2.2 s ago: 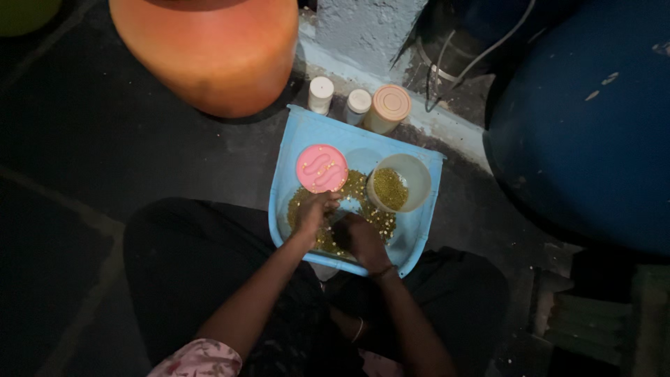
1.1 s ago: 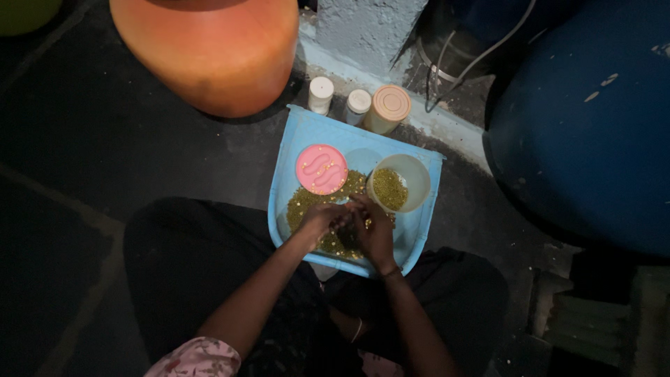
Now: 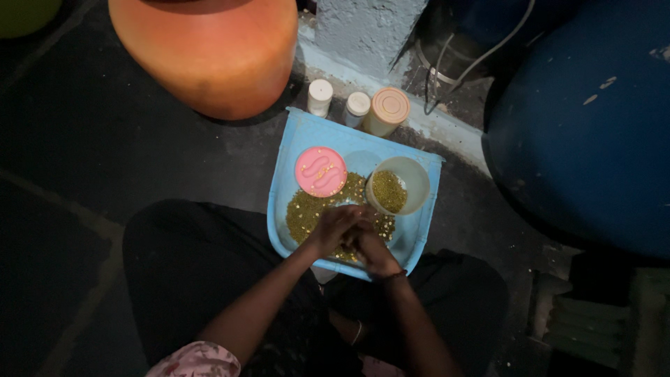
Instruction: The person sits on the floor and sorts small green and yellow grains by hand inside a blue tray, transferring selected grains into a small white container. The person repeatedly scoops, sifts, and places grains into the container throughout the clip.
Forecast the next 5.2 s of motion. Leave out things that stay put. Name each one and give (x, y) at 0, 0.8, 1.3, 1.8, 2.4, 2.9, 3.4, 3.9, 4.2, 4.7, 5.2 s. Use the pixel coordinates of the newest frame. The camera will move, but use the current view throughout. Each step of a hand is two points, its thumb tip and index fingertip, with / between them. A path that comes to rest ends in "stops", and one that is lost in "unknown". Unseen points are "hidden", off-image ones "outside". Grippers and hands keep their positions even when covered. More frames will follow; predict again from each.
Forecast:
handful of green and yellow grains: (353, 230) (386, 222) (402, 200) (386, 189) (386, 189) (347, 237) (346, 229) (329, 214) (331, 214) (338, 217) (341, 217)
left hand: (357, 214)/(364, 217) (332, 191)/(352, 194) (337, 196)/(358, 201) (342, 200)/(360, 204) (339, 198)/(356, 203) (343, 211)/(349, 214) (337, 209)/(342, 214) (323, 183)/(353, 195) (324, 182)/(355, 195) (341, 205)/(356, 207) (350, 206)/(353, 212)
right hand: (350, 231)/(345, 233) (389, 205)/(372, 201) (446, 197)/(406, 185) (450, 197)/(409, 180) (360, 245)/(353, 235) (344, 250)/(339, 243) (348, 229)/(342, 221) (364, 219)/(359, 211) (352, 223)/(349, 213) (346, 225)/(347, 212) (357, 213)/(360, 206)

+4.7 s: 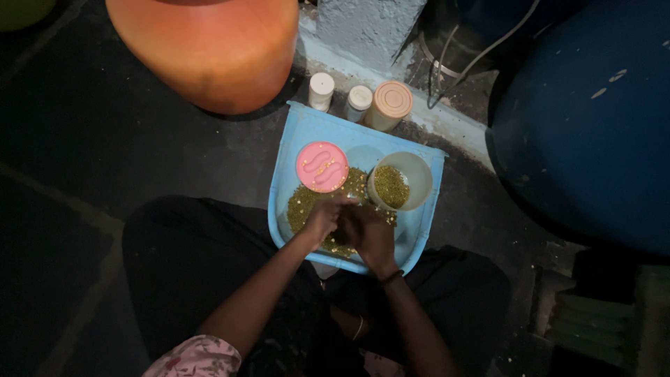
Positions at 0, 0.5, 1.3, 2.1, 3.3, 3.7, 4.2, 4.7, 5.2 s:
handful of green and yellow grains: (337, 214) (341, 214) (323, 204) (354, 223) (399, 197) (344, 240) (344, 240) (343, 236) (350, 221)
left hand: (341, 201)/(356, 203) (350, 202)/(353, 209) (326, 181)/(337, 186) (324, 189)/(370, 195) (344, 195)/(362, 204) (332, 193)/(350, 195) (336, 191)/(350, 196) (337, 198)/(346, 197) (333, 205)/(344, 205)
right hand: (346, 222)/(347, 209) (356, 210)/(359, 202) (350, 221)/(346, 214) (350, 230)/(342, 216) (426, 206)/(423, 173) (360, 241)/(353, 232) (349, 256)/(345, 245) (343, 254)/(339, 242) (356, 223)/(348, 212)

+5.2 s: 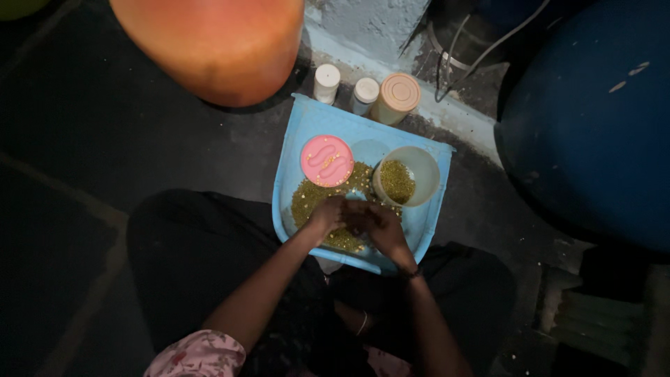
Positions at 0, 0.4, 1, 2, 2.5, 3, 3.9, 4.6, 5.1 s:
handful of green and yellow grains: (354, 217) (341, 211) (356, 219) (409, 196) (394, 180) (338, 238) (355, 223) (365, 214) (365, 215)
left hand: (337, 200)/(347, 201) (337, 185)/(358, 198) (342, 183)/(365, 195) (338, 184)/(357, 196) (335, 183)/(357, 194) (327, 179)/(350, 191) (334, 182)/(351, 192) (340, 197)/(351, 206) (349, 200)/(359, 206)
right hand: (361, 219)/(352, 208) (365, 212)/(359, 206) (357, 222)/(349, 219) (426, 194)/(412, 177) (400, 199)/(385, 198) (329, 249)/(322, 240) (353, 220)/(348, 221) (366, 222)/(355, 199) (365, 211)/(358, 202)

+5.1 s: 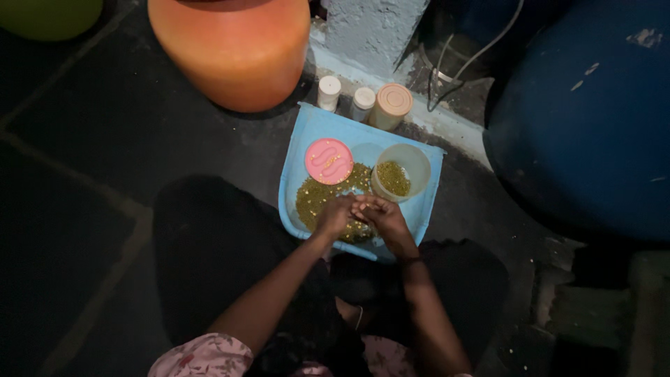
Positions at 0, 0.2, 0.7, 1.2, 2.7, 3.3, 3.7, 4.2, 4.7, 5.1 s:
handful of green and yellow grains: (363, 210) (352, 219) (349, 212) (347, 214) (341, 205) (346, 213) (346, 210) (343, 208) (350, 213) (352, 215)
left hand: (349, 199)/(359, 206) (347, 198)/(361, 208) (345, 198)/(352, 205) (347, 197)/(352, 208) (337, 179)/(357, 191) (350, 193)/(364, 202) (349, 188)/(367, 203) (344, 180)/(363, 194) (352, 199)/(358, 210) (354, 205)/(351, 217)
right hand: (363, 206)/(357, 199) (359, 218)/(358, 211) (359, 213)/(350, 202) (362, 213)/(354, 201) (363, 212)/(358, 206) (354, 216)/(357, 212) (355, 216)/(356, 212) (362, 214)/(363, 205) (362, 210)/(359, 209) (367, 213)/(361, 207)

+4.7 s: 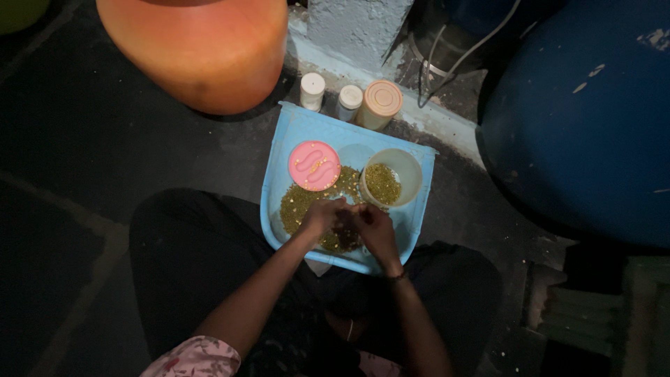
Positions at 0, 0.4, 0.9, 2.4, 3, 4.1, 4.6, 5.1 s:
left hand: (342, 200)/(349, 211) (344, 205)/(342, 218) (346, 209)/(346, 212) stops

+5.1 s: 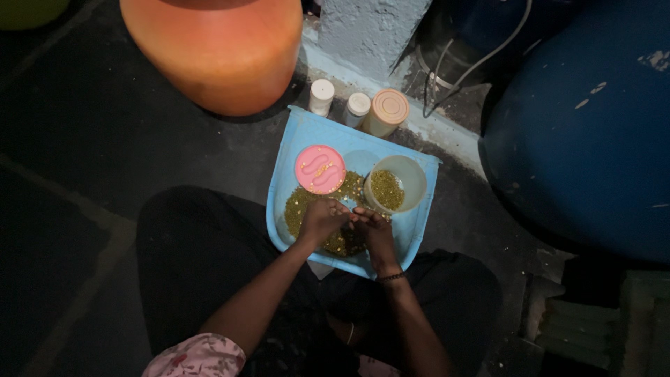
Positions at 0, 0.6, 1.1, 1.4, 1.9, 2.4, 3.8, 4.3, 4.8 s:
handful of green and yellow grains: (349, 217) (349, 215) (345, 216) (336, 214) (336, 214) (336, 215) (316, 187) (326, 196) (356, 230)
left hand: (350, 217)/(345, 214) (350, 214)/(348, 215) (351, 215)/(346, 214) (350, 213)/(347, 214) (349, 215)/(345, 213) (350, 216)/(346, 216) (325, 179)/(326, 171) (310, 168)/(347, 177) (352, 204)/(376, 219)
right hand: (357, 219)/(356, 210) (358, 219)/(357, 210) (355, 216)/(348, 215) (342, 239)/(349, 227) (342, 240)/(342, 232) (342, 235)/(346, 227) (347, 227)/(347, 226) (352, 222)/(343, 214) (359, 220)/(349, 220)

